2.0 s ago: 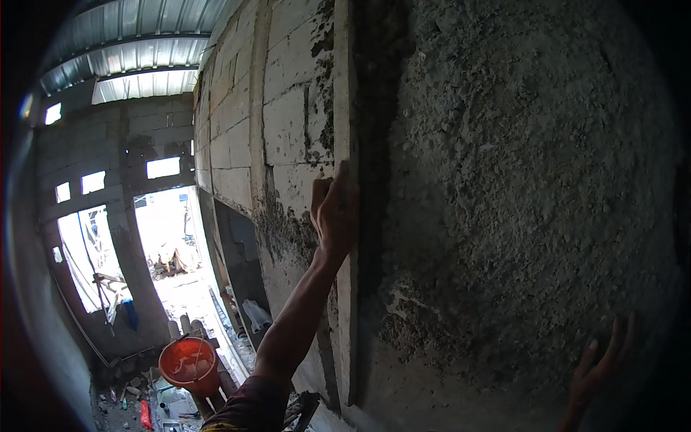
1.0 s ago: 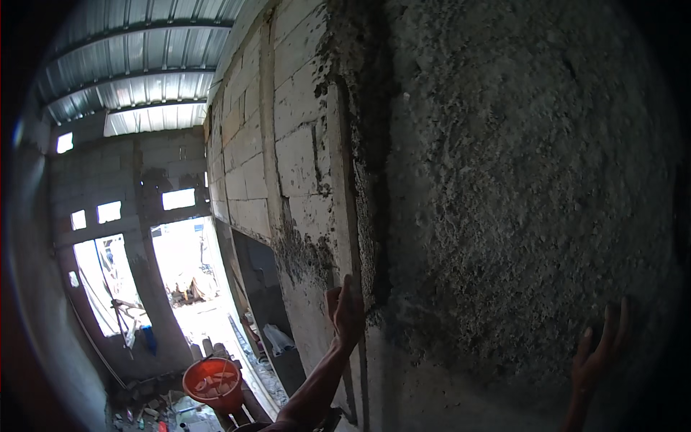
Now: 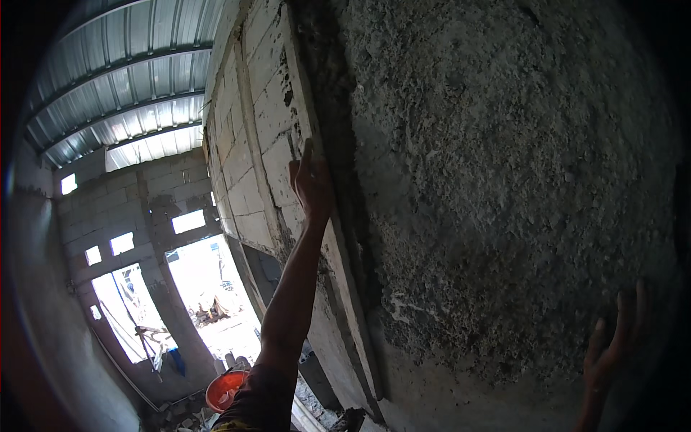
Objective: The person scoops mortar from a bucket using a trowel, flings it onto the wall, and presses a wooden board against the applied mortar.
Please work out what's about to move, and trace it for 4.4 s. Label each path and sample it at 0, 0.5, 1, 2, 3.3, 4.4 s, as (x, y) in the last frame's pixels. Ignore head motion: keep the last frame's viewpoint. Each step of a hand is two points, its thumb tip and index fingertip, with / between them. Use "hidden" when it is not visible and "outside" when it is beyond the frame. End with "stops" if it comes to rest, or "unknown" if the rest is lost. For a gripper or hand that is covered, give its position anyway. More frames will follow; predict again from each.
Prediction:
long wooden board: (322, 184) (329, 187) (345, 290) (323, 185) (329, 179) (322, 172)
left hand: (319, 157)/(307, 139) (340, 206)/(326, 185) (362, 345)/(352, 332) (329, 194)/(318, 176) (336, 187)/(322, 167) (327, 172)/(313, 157)

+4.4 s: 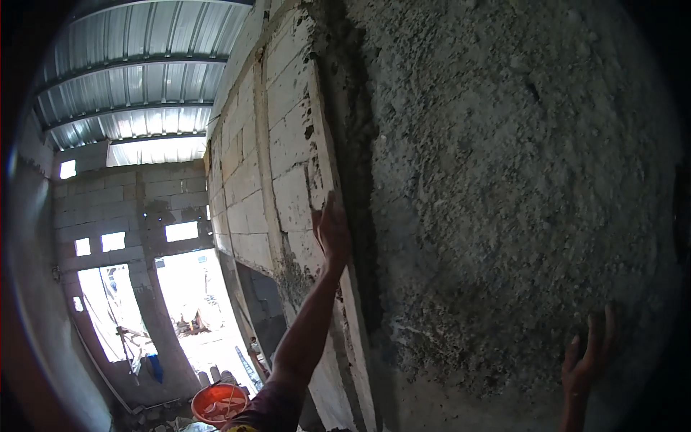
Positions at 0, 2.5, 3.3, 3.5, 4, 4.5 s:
long wooden board: (336, 205) (349, 350) (326, 351) (297, 340) (302, 333) (321, 315)
left hand: (340, 206)/(329, 191) (354, 376)/(344, 363) (317, 354)/(326, 358) (295, 350)/(307, 350) (307, 350)/(303, 343) (328, 344)/(316, 335)

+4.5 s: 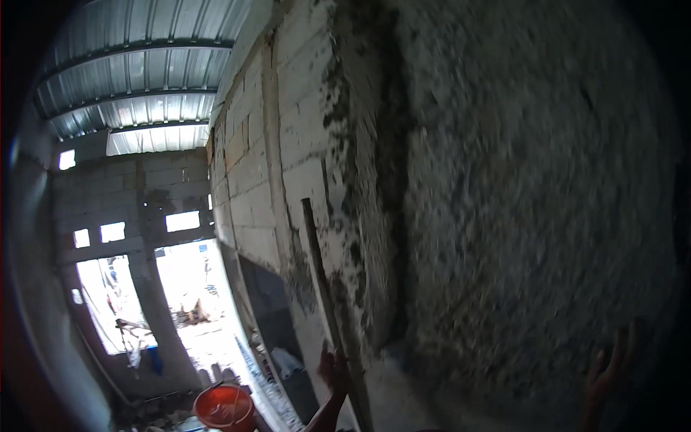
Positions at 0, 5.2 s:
long wooden board: (329, 319) (325, 42)
left hand: (337, 350)/(325, 339) (321, 14)/(313, 22)

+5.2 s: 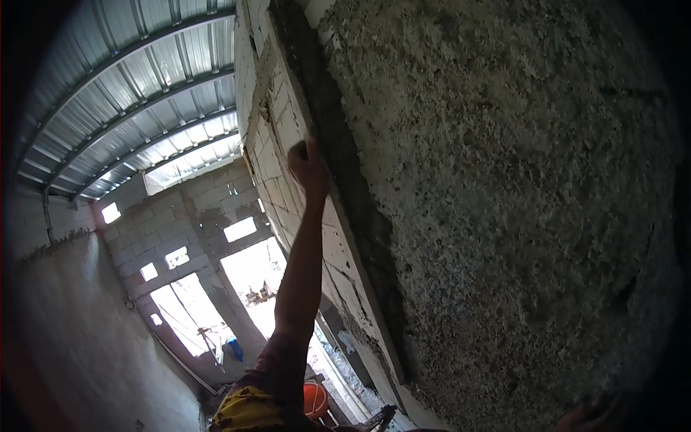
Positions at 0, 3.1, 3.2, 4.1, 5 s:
long wooden board: (327, 178) (332, 224) (332, 218) (336, 224) (345, 222)
left hand: (310, 137)/(305, 140) (310, 140)/(312, 150) (309, 134)/(311, 144) (313, 168)/(315, 172) (324, 162)/(323, 161)

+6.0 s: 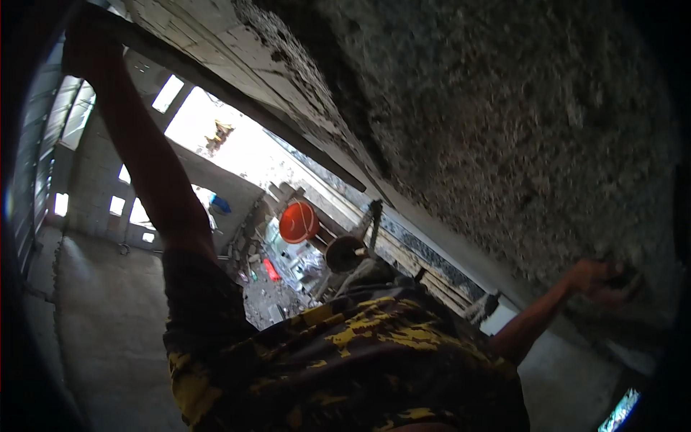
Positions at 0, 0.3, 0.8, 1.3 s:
long wooden board: (256, 59) (290, 134) (528, 275) (536, 392)
right hand: (622, 261)/(638, 267) (625, 259)/(640, 266) (528, 290)/(551, 295) (528, 391)/(527, 394)

